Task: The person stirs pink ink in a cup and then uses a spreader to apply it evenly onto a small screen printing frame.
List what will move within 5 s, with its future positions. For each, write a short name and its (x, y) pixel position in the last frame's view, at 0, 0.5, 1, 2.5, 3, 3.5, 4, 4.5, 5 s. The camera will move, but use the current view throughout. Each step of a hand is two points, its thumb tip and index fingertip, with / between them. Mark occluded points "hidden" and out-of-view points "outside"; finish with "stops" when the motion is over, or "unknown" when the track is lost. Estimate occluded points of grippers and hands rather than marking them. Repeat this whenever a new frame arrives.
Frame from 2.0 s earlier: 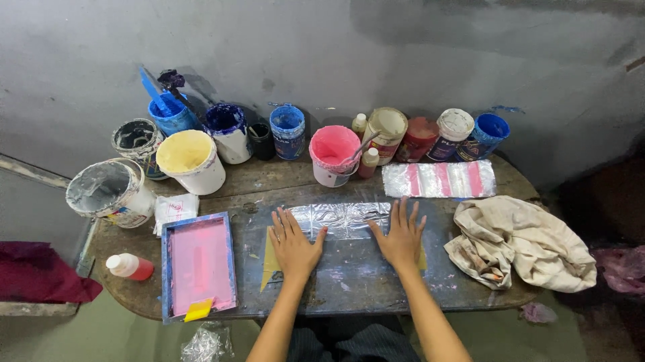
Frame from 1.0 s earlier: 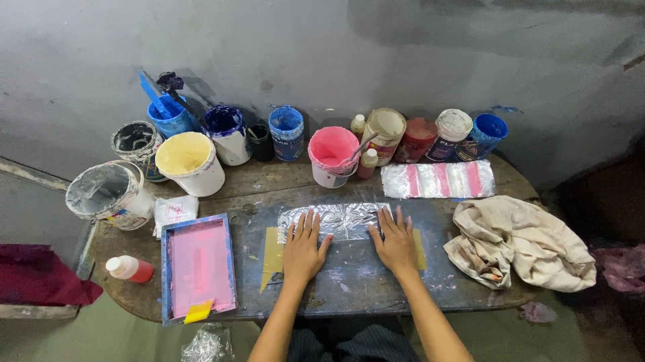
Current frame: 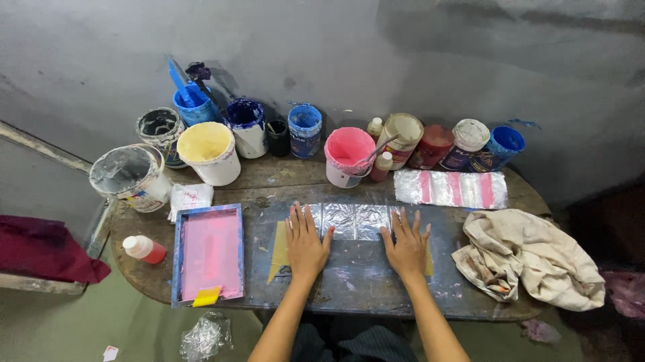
blue screen printing frame with pink mesh: (209, 253) (209, 253) (210, 253) (373, 224) stops
small yellow spreader: (208, 296) (208, 296) (208, 296) (208, 296) (208, 296) (208, 296) (379, 259) (378, 248) (380, 245)
left hand: (334, 227)/(306, 207) (331, 227)/(304, 208) (176, 272)/(164, 267) (351, 247)/(344, 240) (354, 247)/(346, 238) (356, 247)/(343, 229) (372, 275)/(356, 222) (373, 265)/(353, 222) (373, 267)/(353, 223)
right hand: (382, 229)/(392, 213) (385, 227)/(397, 215) (283, 256)/(281, 250) (397, 249)/(404, 241) (400, 247)/(405, 239) (403, 247)/(407, 238) (383, 266)/(378, 256) (382, 248)/(376, 248) (383, 242)/(379, 246)

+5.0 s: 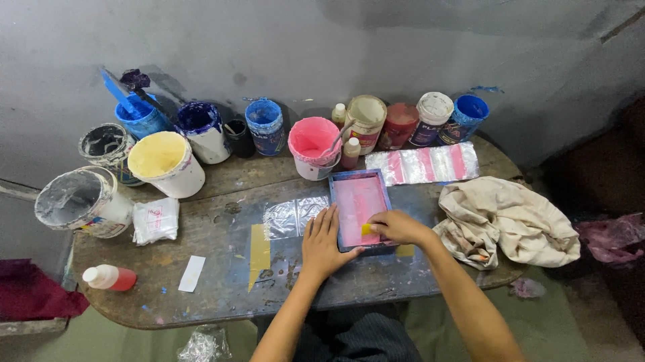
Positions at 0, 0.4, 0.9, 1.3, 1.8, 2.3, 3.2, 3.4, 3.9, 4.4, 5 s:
small yellow spreader: (368, 229) (364, 217) (360, 188) (355, 203) (359, 216) (357, 202) (360, 204) (361, 201) (365, 184) (357, 191) (360, 232)
right hand: (370, 226)/(367, 230) (368, 216)/(364, 219) (363, 190)/(361, 186) (360, 210)/(359, 210) (366, 219)/(365, 218) (365, 209)/(362, 209) (371, 210)/(367, 208) (374, 202)/(370, 202) (373, 187)/(372, 185) (361, 191)/(356, 191) (367, 234)/(359, 233)

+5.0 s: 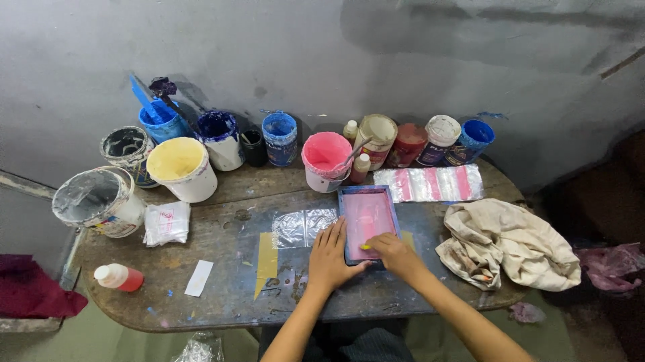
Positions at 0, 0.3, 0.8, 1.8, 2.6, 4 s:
small yellow spreader: (366, 246) (374, 222) (375, 211) (367, 245) (368, 206) (360, 194)
right hand: (373, 248)/(365, 247) (377, 228)/(372, 224) (379, 210)/(374, 211) (366, 248)/(364, 244) (367, 210)/(366, 207) (362, 195)/(356, 195)

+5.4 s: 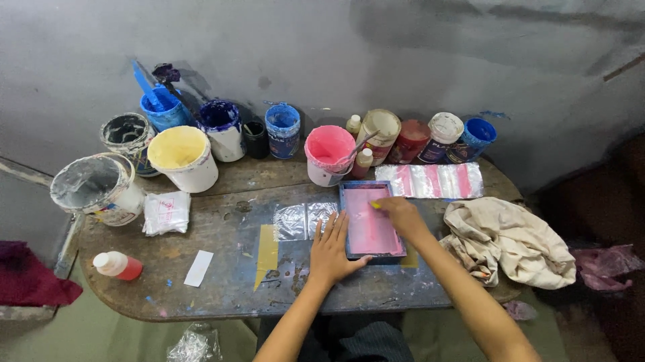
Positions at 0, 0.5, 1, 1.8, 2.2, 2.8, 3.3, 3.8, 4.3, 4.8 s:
small yellow spreader: (376, 204) (386, 237) (377, 197) (388, 227) (389, 243) (382, 235) (370, 208) (364, 212) (367, 230) (365, 201)
right hand: (384, 205)/(374, 206) (391, 238)/(382, 238) (383, 196)/(377, 199) (392, 227)/(389, 231) (394, 243)/(391, 245) (386, 242)/(385, 240) (372, 215)/(372, 212) (374, 218)/(369, 214) (374, 236)/(375, 234) (371, 203)/(372, 205)

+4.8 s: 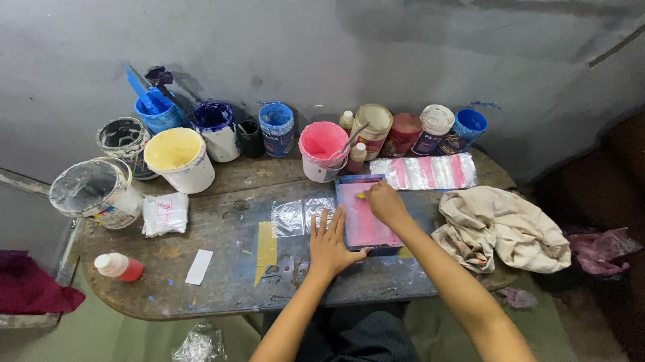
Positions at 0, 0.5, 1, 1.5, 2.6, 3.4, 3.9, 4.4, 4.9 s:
small yellow spreader: (362, 196) (368, 232) (360, 193) (359, 192) (370, 183) (386, 239) (382, 232) (369, 201) (367, 219)
left hand: (370, 253)/(344, 214) (371, 251)/(345, 214) (372, 251)/(345, 215) (358, 254)/(343, 198) (351, 247)/(343, 198) (352, 245)/(342, 197) (352, 243)/(343, 196) (353, 244)/(342, 197) (352, 234)/(344, 197)
right hand: (367, 197)/(369, 200) (374, 233)/(372, 237) (360, 194)/(362, 195) (359, 193)/(359, 194) (374, 186)/(369, 187) (392, 241)/(385, 241) (384, 234)/(382, 234) (371, 205)/(369, 205) (372, 220)/(365, 221)

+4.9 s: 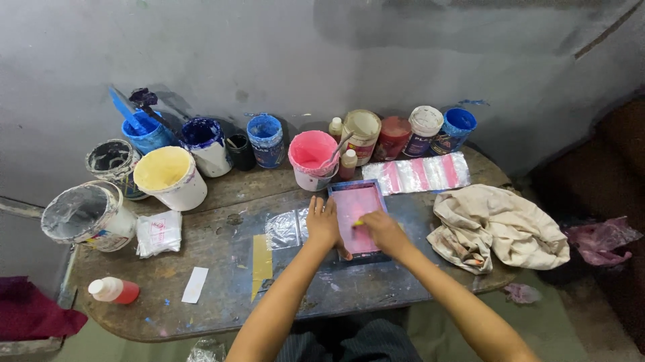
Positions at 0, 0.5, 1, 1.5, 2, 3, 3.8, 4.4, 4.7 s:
small yellow spreader: (359, 223) (360, 207) (357, 224) (365, 245) (368, 246) (359, 203) (358, 202) (360, 244) (356, 192)
left hand: (344, 240)/(334, 203) (341, 239)/(333, 203) (338, 228)/(338, 204) (337, 229)/(336, 203) (349, 258)/(333, 214) (360, 257)/(337, 226) stops
right hand: (365, 224)/(357, 225) (360, 211)/(359, 209) (364, 223)/(356, 225) (367, 247)/(365, 247) (384, 233)/(378, 228) (361, 203)/(356, 201) (362, 204)/(359, 204) (366, 246)/(362, 244) (357, 196)/(355, 195)

